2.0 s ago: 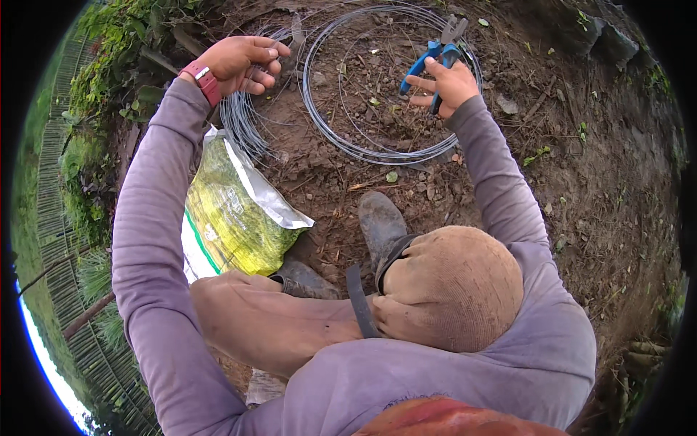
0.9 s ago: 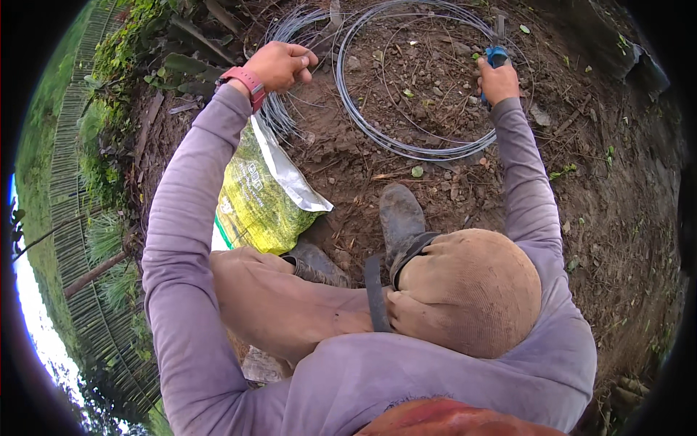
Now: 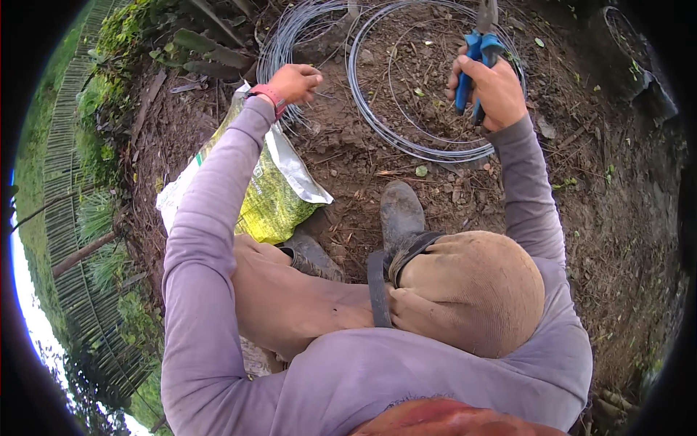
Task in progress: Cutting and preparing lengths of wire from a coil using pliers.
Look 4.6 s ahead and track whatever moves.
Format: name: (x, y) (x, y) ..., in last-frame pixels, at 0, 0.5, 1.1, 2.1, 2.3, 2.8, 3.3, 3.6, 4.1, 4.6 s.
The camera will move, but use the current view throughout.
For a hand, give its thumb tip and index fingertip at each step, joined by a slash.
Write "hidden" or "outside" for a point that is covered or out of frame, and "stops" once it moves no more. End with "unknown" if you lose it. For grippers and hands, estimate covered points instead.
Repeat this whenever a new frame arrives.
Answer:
blue-handled pliers: (484, 46) (577, 53) (420, 65) (333, 65) (339, 72) (388, 59) (375, 114) (381, 120) (406, 152) (411, 145)
left hand: (321, 74)/(321, 74) (453, 94)/(468, 94) (314, 79)/(325, 85) (313, 92)/(323, 98) (317, 96)/(326, 103) (281, 40)/(290, 46) (337, 12)/(332, 13) outside (311, 15)/(316, 18) outside/(371, 6)
right hand: (463, 55)/(460, 52) (569, 41)/(548, 24) (417, 83)/(409, 80) (342, 80)/(349, 71) (343, 88)/(352, 84) (390, 70)/(400, 59) (386, 126)/(393, 112) (391, 133)/(399, 124) (414, 163)/(421, 153) (417, 158)/(418, 149)

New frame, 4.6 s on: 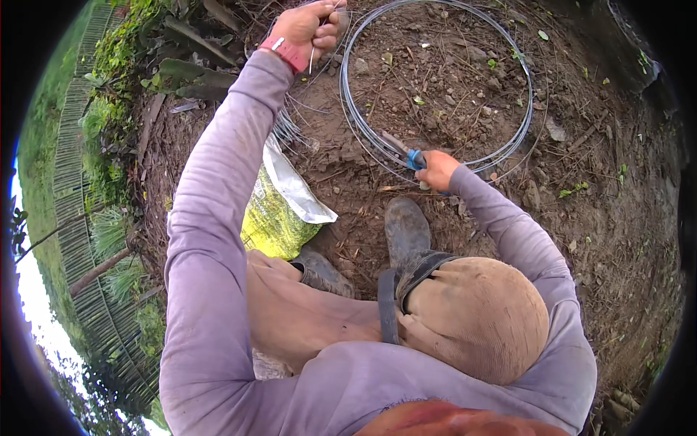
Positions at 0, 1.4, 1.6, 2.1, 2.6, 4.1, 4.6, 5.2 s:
blue-handled pliers: (413, 158) (447, 42) (450, 35) (446, 32) (448, 38) (447, 59) (359, 150) (432, 82)
coil of steel wire: (437, 87) hidden (435, 92) (434, 92) (431, 91) (430, 92) (431, 97) (432, 103)
right hand: (420, 172)/(420, 162) (435, 50)/(448, 45) (438, 43)/(454, 39) (435, 42)/(449, 41) (434, 47)/(446, 45) (435, 71)/(444, 71) (377, 162)/(375, 142) (421, 88)/(428, 86)

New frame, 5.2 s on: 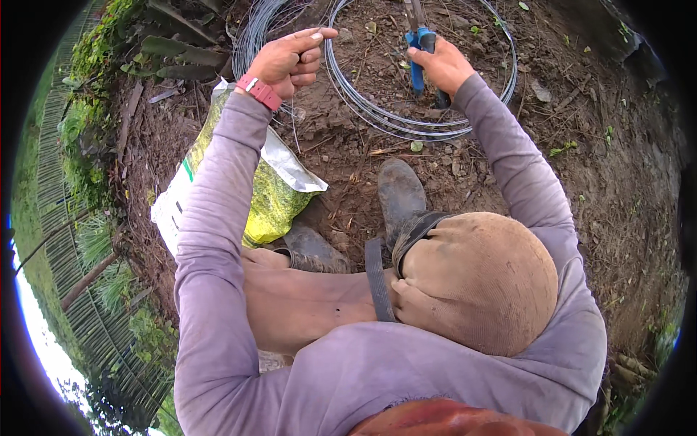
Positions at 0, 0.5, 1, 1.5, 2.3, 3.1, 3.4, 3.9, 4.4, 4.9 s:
blue-handled pliers: (419, 41) (429, 19) (439, 19) (430, 26) (555, 0) (348, 91) (348, 18) outside outside outside
coil of steel wire: (420, 61) (421, 59) (420, 55) (420, 55) (408, 56) (381, 72) (379, 79) (352, 84) (364, 71) (356, 69)
left hand: (319, 34)/(335, 32) (331, 41)/(348, 40) (262, 30)/(264, 27) (291, 38)/(285, 37) (441, 108)/(444, 110) (317, 94)/(329, 98) (388, 124)/(394, 113) (380, 123)/(387, 116) (366, 144)/(376, 135) (353, 131)/(360, 122)
right hand: (409, 47)/(416, 47) (414, 29)/(419, 38) (429, 27)/(444, 24) (421, 38)/(431, 35) outside (339, 103)/(331, 91) (326, 32)/(313, 26) outside outside outside

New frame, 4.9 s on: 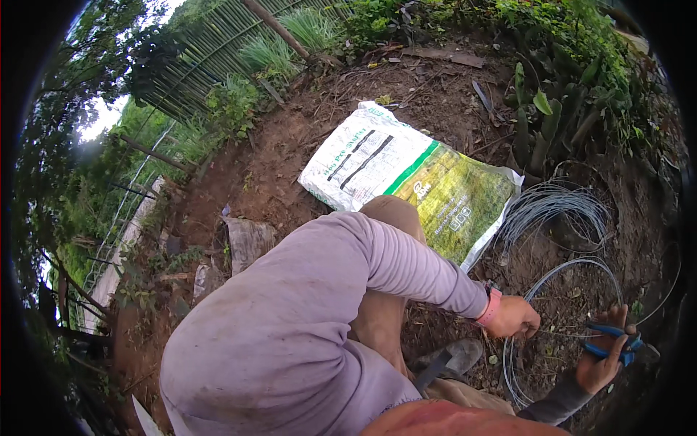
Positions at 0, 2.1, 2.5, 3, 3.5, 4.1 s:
blue-handled pliers: (621, 346) (619, 379) (591, 337) (562, 290) (532, 269) (532, 281)
coil of steel wire: (564, 334) (556, 333) (559, 341) (561, 344) (575, 345) (579, 346)
left hand: (518, 332)/(524, 334) (530, 312)/(534, 313) (538, 292)/(542, 296) (549, 302)/(561, 286) (540, 272)/(545, 268) (539, 282)/(542, 281)
right hand: (623, 335)/(627, 322) (633, 374)/(638, 355) (587, 334)/(588, 316) (543, 314)/(570, 276) (563, 426)/(596, 383) outside

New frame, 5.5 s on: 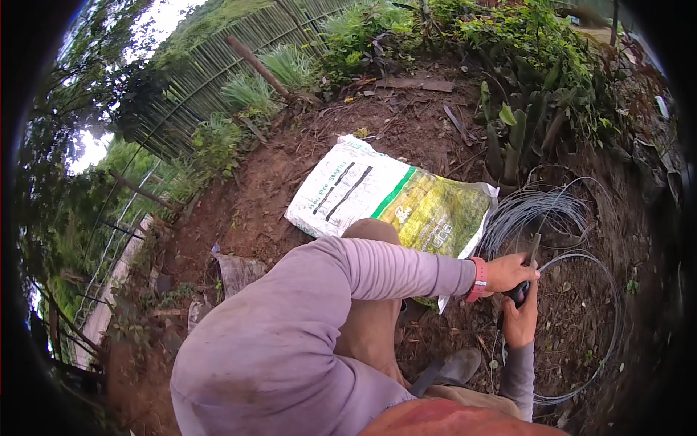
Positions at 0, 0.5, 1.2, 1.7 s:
blue-handled pliers: (525, 279) (534, 278) (577, 256) (576, 221)
left hand: (536, 269)/(534, 270) (530, 254)/(532, 260) (514, 249)/(524, 233) (498, 253)/(514, 240)
right hand: (511, 294)/(530, 268) (522, 298)/(524, 279) (567, 278)/(571, 256) (570, 245)/(573, 223)

